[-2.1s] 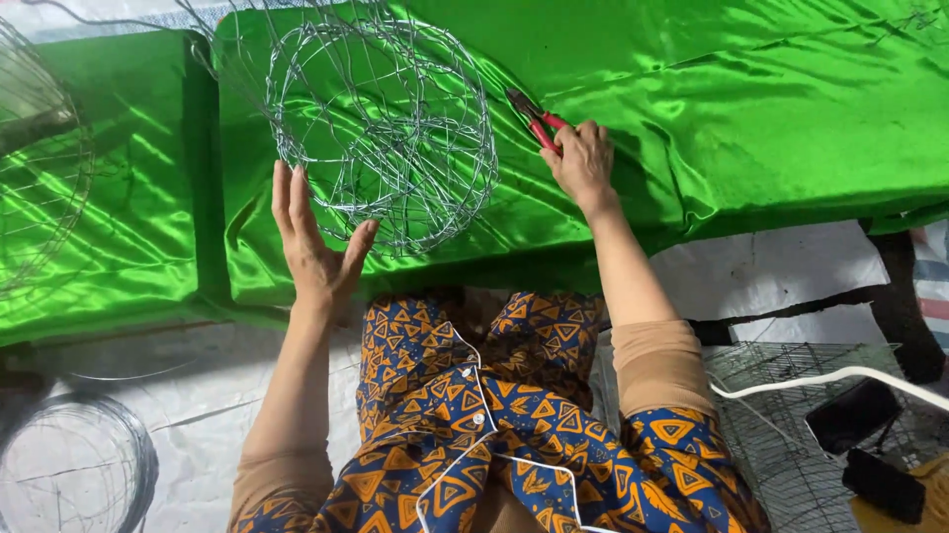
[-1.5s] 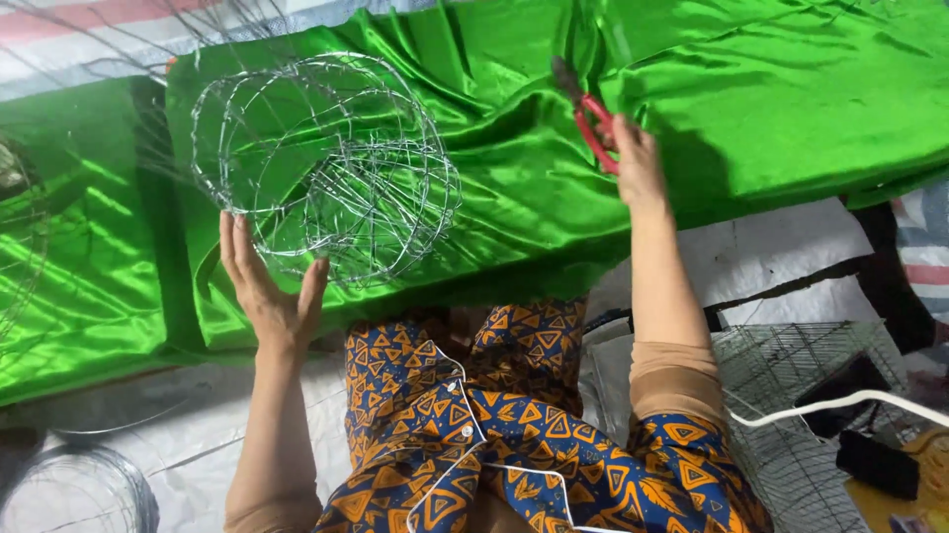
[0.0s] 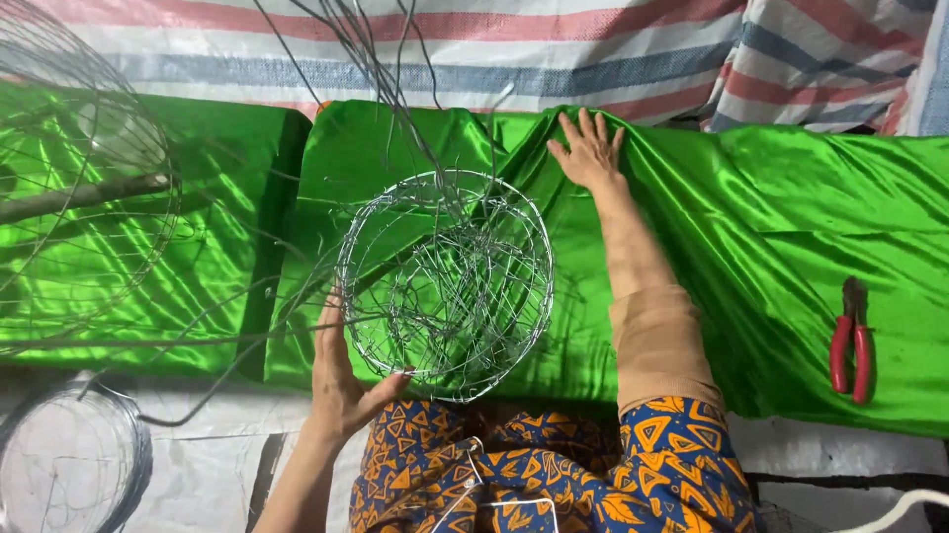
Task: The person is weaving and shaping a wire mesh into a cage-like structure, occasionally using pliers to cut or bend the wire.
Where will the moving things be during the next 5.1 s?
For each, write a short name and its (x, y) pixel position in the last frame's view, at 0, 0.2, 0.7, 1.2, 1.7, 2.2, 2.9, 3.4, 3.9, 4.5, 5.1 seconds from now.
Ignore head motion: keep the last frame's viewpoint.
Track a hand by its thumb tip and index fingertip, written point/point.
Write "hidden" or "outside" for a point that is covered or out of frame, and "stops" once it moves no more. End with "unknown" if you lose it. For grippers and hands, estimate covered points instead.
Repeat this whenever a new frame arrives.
silver wire mesh cage: (445, 281) (447, 286) (438, 296) (454, 286) (504, 276) (537, 271) (510, 279) (580, 272) (630, 273) (627, 281) (642, 276)
green satin cloth: (652, 266) (654, 274) (587, 307) (587, 307) (632, 268) (630, 266) (620, 266) (640, 250) (622, 241) (631, 246) (621, 240)
left hand: (414, 374)/(339, 298) (416, 373)/(343, 298) (426, 370)/(353, 306) (363, 270)/(330, 235) (407, 180)/(383, 151) (375, 178)/(354, 144) (368, 215)/(347, 181) (393, 145)/(367, 119) (354, 145)/(335, 123) (406, 181)/(386, 150) (389, 150)/(363, 121)
right hand: (549, 137)/(563, 113) (548, 150)/(559, 125) (486, 349)/(512, 280) (489, 314)/(541, 256) (573, 316)/(598, 272) (634, 318)/(643, 280) (604, 334)/(618, 289) (695, 308)/(701, 293) (747, 322)/(748, 311) (745, 334)/(762, 311) (757, 328)/(761, 307)

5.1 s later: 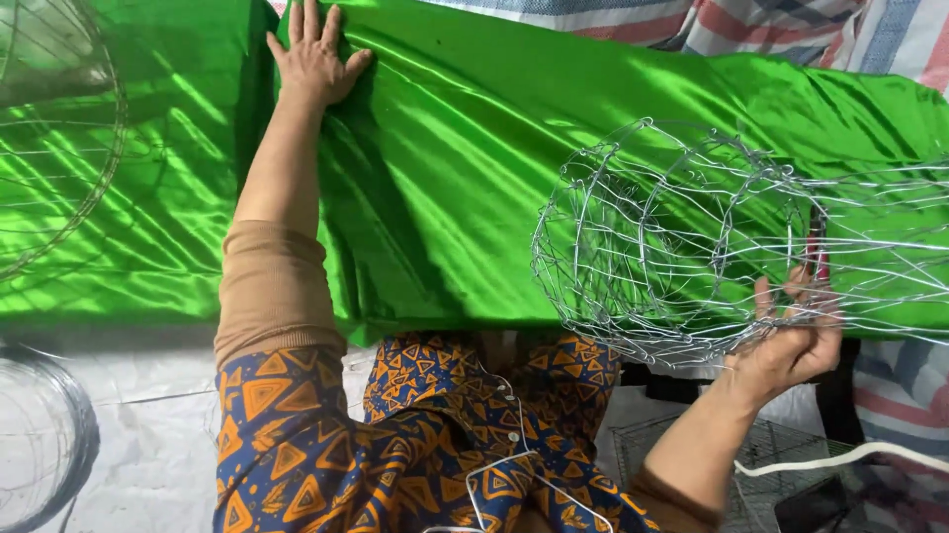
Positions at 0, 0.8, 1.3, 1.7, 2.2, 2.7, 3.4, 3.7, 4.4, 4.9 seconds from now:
silver wire mesh cage: (682, 244) (649, 253) (532, 207) (521, 202) (511, 193) (477, 196) (478, 197) (497, 179) (533, 173) (530, 172)
red-handled pliers: (817, 252) (817, 252) (817, 252) (813, 228) (847, 240) (854, 253) stops
green satin cloth: (638, 185) (652, 187) (695, 219) (695, 219) (695, 219) (659, 183) (640, 183) (626, 182) (626, 182) (604, 190)
left hand: (370, 52)/(332, 4) (479, 156)/(469, 103) (476, 286)/(441, 148) (450, 266)/(425, 144) (433, 254)/(419, 141) (416, 266)/(366, 133) (416, 253)/(375, 137) (432, 224)/(392, 130) (336, 286)/(320, 270) (266, 272)/(282, 272)
right hand: (802, 312)/(814, 293) (749, 304)/(776, 292) (582, 230)/(615, 183) (784, 221)/(798, 223) (807, 248)/(821, 251) (603, 76)/(615, 55) (579, 26)/(596, 1) (597, 70)/(605, 30) (605, 213)/(635, 156) (609, 209)/(639, 154)

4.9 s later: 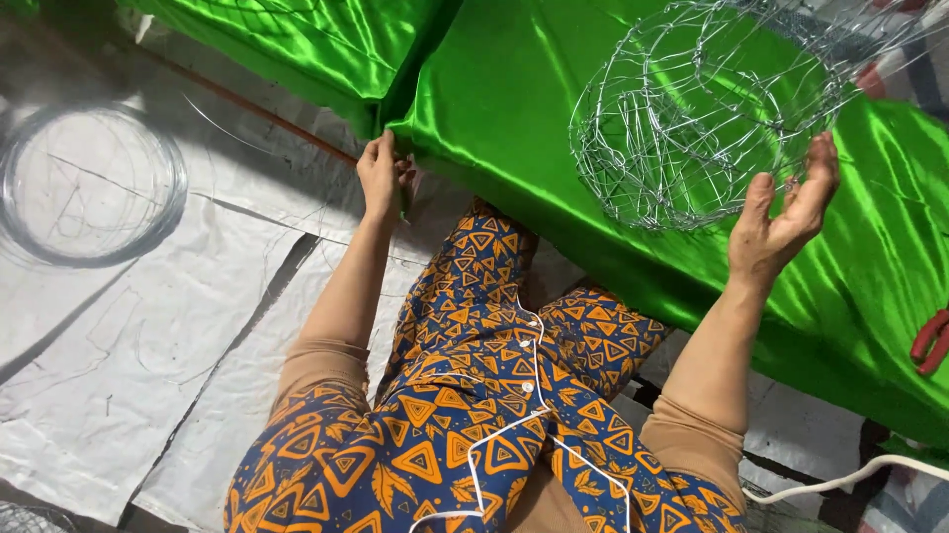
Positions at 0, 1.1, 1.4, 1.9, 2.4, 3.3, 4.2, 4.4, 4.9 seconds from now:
silver wire mesh cage: (700, 116) (712, 119) (708, 122) (700, 121) (697, 118) (685, 90) (671, 101) (666, 100) (675, 105)
green satin cloth: (727, 192) (776, 191) (787, 204) (805, 209) (798, 201) stops
left hand: (384, 133)/(393, 143) (473, 156)/(470, 122) (448, 169)/(451, 131) (490, 201)/(509, 180) (532, 200)/(538, 162) (632, 94)/outside (601, 96)/(586, 16) (594, 92)/(575, 14) (591, 103)/(608, 52)
right hand: (766, 175)/(820, 134) (760, 187)/(819, 147) (743, 181)/(813, 157) (717, 177)/(792, 159) (718, 181)/(790, 155) (699, 169)/(764, 111) (713, 145)/(769, 105) (707, 147)/(763, 107) (707, 157)/(765, 118)

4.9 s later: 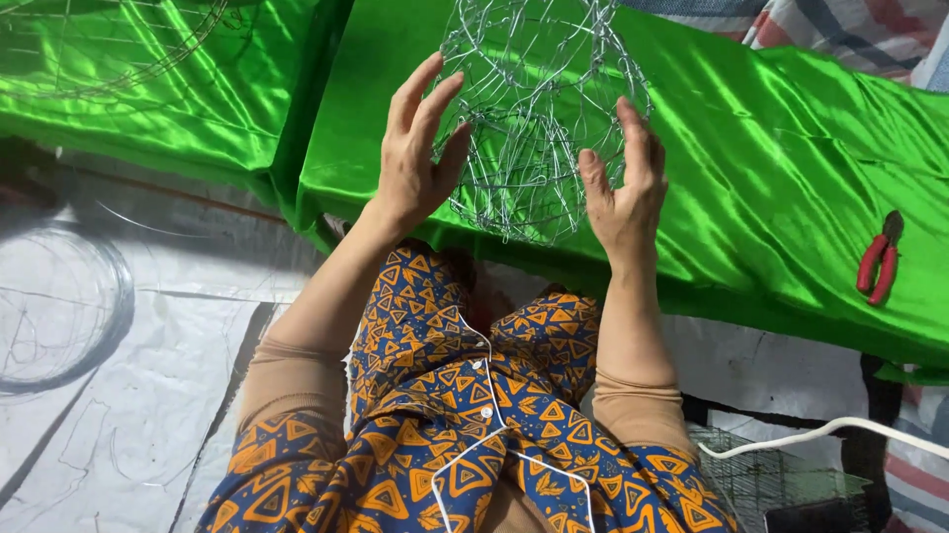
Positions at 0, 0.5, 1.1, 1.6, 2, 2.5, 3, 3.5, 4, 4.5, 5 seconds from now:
silver wire mesh cage: (538, 111) (525, 119) (533, 125) (542, 125) (555, 119) (553, 116) (555, 109) (556, 111) (562, 117) stops
left hand: (468, 125)/(459, 80) (449, 158)/(464, 146) (460, 186)/(482, 167) (469, 179)/(493, 154) (503, 160)/(522, 133) (533, 154)/(525, 130) (516, 137)/(520, 110) (533, 129)/(517, 114) (536, 131)/(524, 119) (540, 133)/(529, 121) (533, 126)/(524, 118)
right hand: (581, 150)/(621, 104) (579, 88)/(581, 69) (546, 69)/(552, 60) (538, 52)/(545, 38) (613, 21)/(611, 62) (605, 51)/(611, 59) (547, 139)/(547, 136) (539, 152)/(541, 146) (533, 156)/(546, 144) (516, 180)/(556, 167) (537, 173)/(566, 191)

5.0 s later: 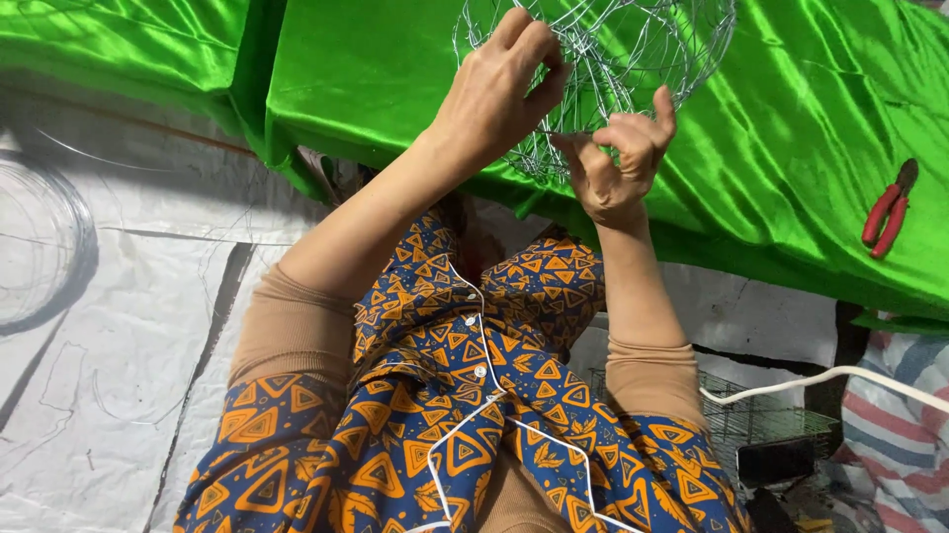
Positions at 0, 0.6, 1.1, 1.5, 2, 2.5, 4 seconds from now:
left hand: (555, 68)/(548, 57) (551, 120)/(545, 96) (536, 124)/(538, 132) (543, 129)/(546, 137) (557, 128)/(541, 125) (543, 137)/(547, 132) (558, 126)/(558, 121)
right hand: (553, 123)/(585, 145) (575, 126)/(584, 129) (568, 151)/(573, 149) (578, 149)/(589, 152) (581, 151)/(591, 138) (579, 144)/(586, 128) (607, 111)/(603, 126)

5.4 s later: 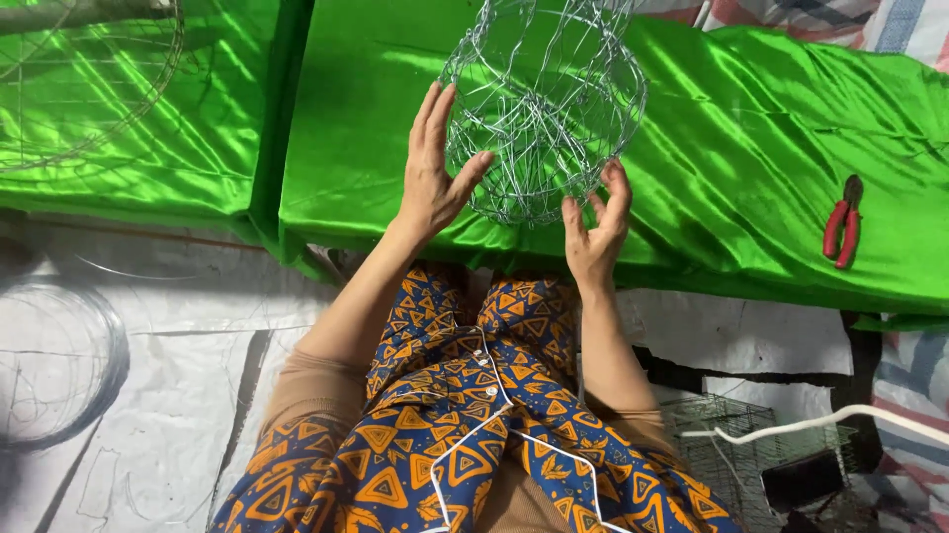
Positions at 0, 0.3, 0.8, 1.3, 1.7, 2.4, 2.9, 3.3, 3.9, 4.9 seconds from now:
silver wire mesh cage: (541, 111) (539, 115) (572, 137) (631, 149) (608, 153) (556, 121) (600, 121) (588, 128) (549, 103) (509, 70)
left hand: (491, 152)/(450, 92) (454, 154)/(439, 111) (544, 233)/(520, 165) (593, 273)/(584, 197) (597, 286)/(596, 204) (558, 276)/(569, 225) (457, 199)/(419, 135) (430, 160)/(437, 94) (419, 144)/(437, 171) (521, 201)/(512, 181)
right hand: (569, 198)/(612, 164) (579, 201)/(621, 173) (645, 203)/(661, 172) (712, 204)/(720, 184) (696, 191)/(695, 174) (654, 138)/(640, 123) (675, 135)/(653, 121) (650, 108)/(624, 92) (610, 71)/(582, 62) (602, 103)/(575, 80)

